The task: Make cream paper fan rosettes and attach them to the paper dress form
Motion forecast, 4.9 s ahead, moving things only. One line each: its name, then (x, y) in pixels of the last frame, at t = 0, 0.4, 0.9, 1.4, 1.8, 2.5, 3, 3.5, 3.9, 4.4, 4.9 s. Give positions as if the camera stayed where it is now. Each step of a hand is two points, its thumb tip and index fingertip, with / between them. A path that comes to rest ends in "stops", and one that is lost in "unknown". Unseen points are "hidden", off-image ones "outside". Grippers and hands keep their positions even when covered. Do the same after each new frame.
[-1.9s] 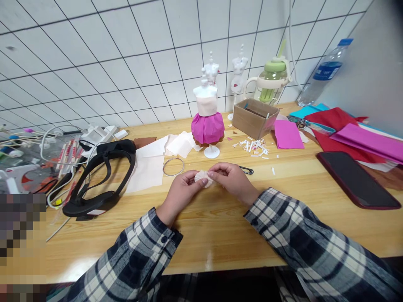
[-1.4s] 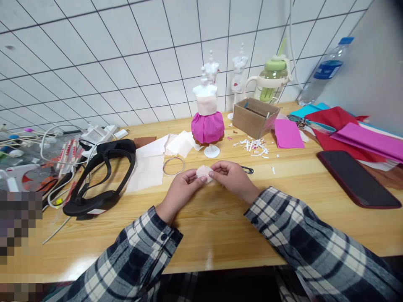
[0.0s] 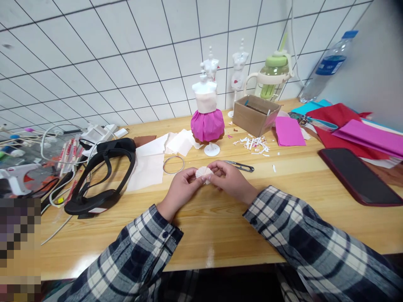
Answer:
thin roll of double-sided tape: (174, 164) (174, 164) (174, 164) (174, 164) (174, 164) (174, 164) (175, 162) (179, 160) (148, 145) (192, 163) (194, 165)
left hand: (210, 178)/(206, 180) (211, 179)/(210, 176) (208, 179)/(207, 180) (211, 178)/(211, 172) (212, 181)/(208, 184) (197, 176)/(204, 171) (173, 172)/(176, 172) (178, 167)/(180, 166) (154, 158)/(157, 153) (197, 178)/(198, 172) (202, 181)/(204, 178)
right hand: (207, 177)/(207, 172) (207, 173)/(209, 173) (206, 174)/(207, 174) (207, 172)/(211, 171) (205, 182)/(207, 179) (208, 177)/(206, 165) (216, 176)/(212, 166) (215, 170)/(210, 167) (216, 170)/(210, 167) (205, 179)/(206, 166) (207, 176)/(207, 167)

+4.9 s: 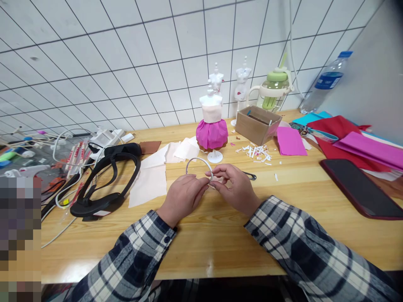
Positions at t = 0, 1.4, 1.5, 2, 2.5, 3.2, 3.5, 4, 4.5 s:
thin roll of double-sided tape: (199, 171) (200, 179) (201, 179) (200, 180) (200, 170) (182, 170) stops
small white tape strip: hidden hidden hidden hidden hidden (210, 182) (210, 183) (208, 173) (211, 172)
left hand: (206, 187)/(207, 184) (204, 183)/(202, 181) (205, 185)/(203, 183) (203, 183)/(194, 184) (199, 176)/(187, 176) (206, 185)/(206, 183) (208, 188)/(209, 189) (202, 179)/(209, 177) (204, 185)/(213, 176)
right hand: (211, 182)/(211, 174) (213, 181)/(209, 178) (214, 181)/(210, 178) (215, 184)/(216, 189) (215, 185)/(216, 191) (214, 187)/(218, 186) (215, 187)/(217, 184) (215, 178)/(212, 177) (215, 176)/(213, 176)

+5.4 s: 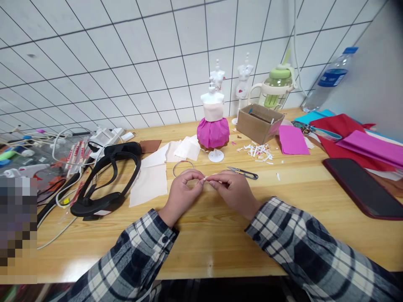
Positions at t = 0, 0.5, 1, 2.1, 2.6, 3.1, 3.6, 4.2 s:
small white tape strip: (205, 179) (207, 180) (209, 181) (251, 148) hidden hidden hidden hidden
left hand: (203, 180)/(205, 181) (206, 181)/(206, 184) (206, 183)/(205, 187) (202, 179)/(203, 180) (202, 179)/(203, 180) (206, 180)/(208, 181) (208, 182)/(209, 184) (200, 178)/(204, 170)
right hand: (211, 181)/(205, 181) (211, 183)/(207, 180) (212, 184)/(210, 184) (250, 147)/(255, 147) (263, 144)/(261, 141) (211, 180)/(209, 176) (212, 181)/(213, 183) (222, 171)/(218, 156)

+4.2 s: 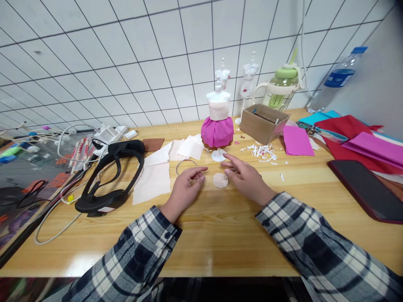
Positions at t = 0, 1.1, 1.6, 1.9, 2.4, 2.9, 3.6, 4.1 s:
cream paper fan rosette: (220, 180) (214, 190) (215, 187) (211, 183) stops
left hand: (203, 177)/(207, 169) (214, 192)/(217, 192) (216, 189)/(216, 190) (214, 185)/(214, 188) (214, 185)/(213, 188) (212, 182)/(212, 187) (212, 181)/(210, 188) (214, 181)/(215, 185)
right hand: (226, 170)/(222, 156) (218, 184)/(218, 161) (220, 179)/(220, 159) (219, 181)/(217, 182) (218, 183)/(215, 184) (216, 185)/(213, 186) (216, 181)/(216, 183) (215, 181)/(214, 181)

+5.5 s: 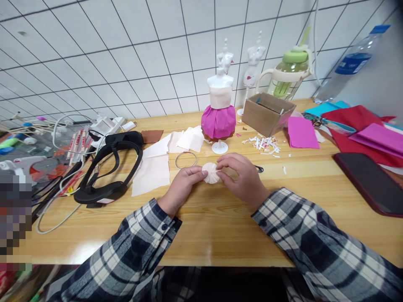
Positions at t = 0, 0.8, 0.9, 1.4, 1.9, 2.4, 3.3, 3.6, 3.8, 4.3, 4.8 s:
cream paper fan rosette: (211, 173) (210, 166) (212, 168) (215, 173) (212, 176) (212, 177) (212, 174) (213, 172) (213, 173) (218, 163) (222, 162)
mini dress form with magenta skirt: (219, 112) (219, 112) (219, 112) (219, 112) (219, 112) (219, 112) (219, 112) (219, 112) (219, 112) (215, 117) (215, 130)
left hand: (210, 174)/(213, 176) (208, 171)/(212, 168) (209, 175)/(213, 170) (200, 170)/(211, 160) (213, 173)/(210, 176) (214, 174)/(212, 176) (212, 170)/(211, 172) (211, 170)/(212, 170) (212, 170)/(212, 170) (214, 150)/(208, 144) (217, 164)/(215, 165)
right hand: (220, 171)/(218, 169) (225, 168)/(218, 160) (224, 165)/(217, 161) (218, 174)/(216, 162) (216, 179)/(213, 164) (214, 179)/(213, 165) (213, 176)/(215, 175) (214, 173)/(217, 172) (213, 175)/(215, 172) (221, 164)/(222, 163) (224, 165)/(224, 164)

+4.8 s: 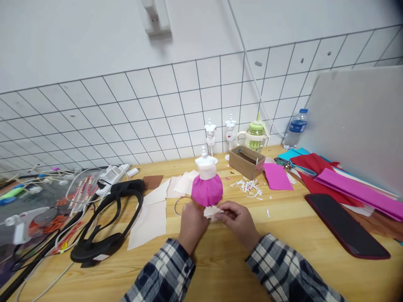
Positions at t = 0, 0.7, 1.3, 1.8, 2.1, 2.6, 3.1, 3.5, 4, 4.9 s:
cream paper fan rosette: (212, 212) (205, 173) (208, 174) (208, 175) (207, 176) (209, 175) (211, 177) (206, 179) (208, 176) (204, 178)
mini dress form with magenta skirt: (207, 182) (207, 188) (209, 190) (208, 191) (208, 191) (210, 190) (212, 191) (206, 188) (210, 191) (206, 190)
left hand: (211, 209)/(210, 211) (212, 222)/(215, 219) (212, 221)/(216, 217) (211, 221)/(214, 217) (212, 220)/(214, 216) (212, 221)/(215, 218) (211, 221)/(214, 215) (211, 220)/(212, 216) (212, 221)/(214, 219) (211, 219)/(213, 220)
right hand: (214, 215)/(215, 214) (206, 174)/(209, 175) (209, 174)/(214, 176) (211, 175)/(212, 178) (209, 176)/(212, 179) (211, 174)/(216, 176) (213, 177)/(228, 151) (208, 177)/(215, 159) (214, 179)/(207, 176) (213, 177)/(209, 173)

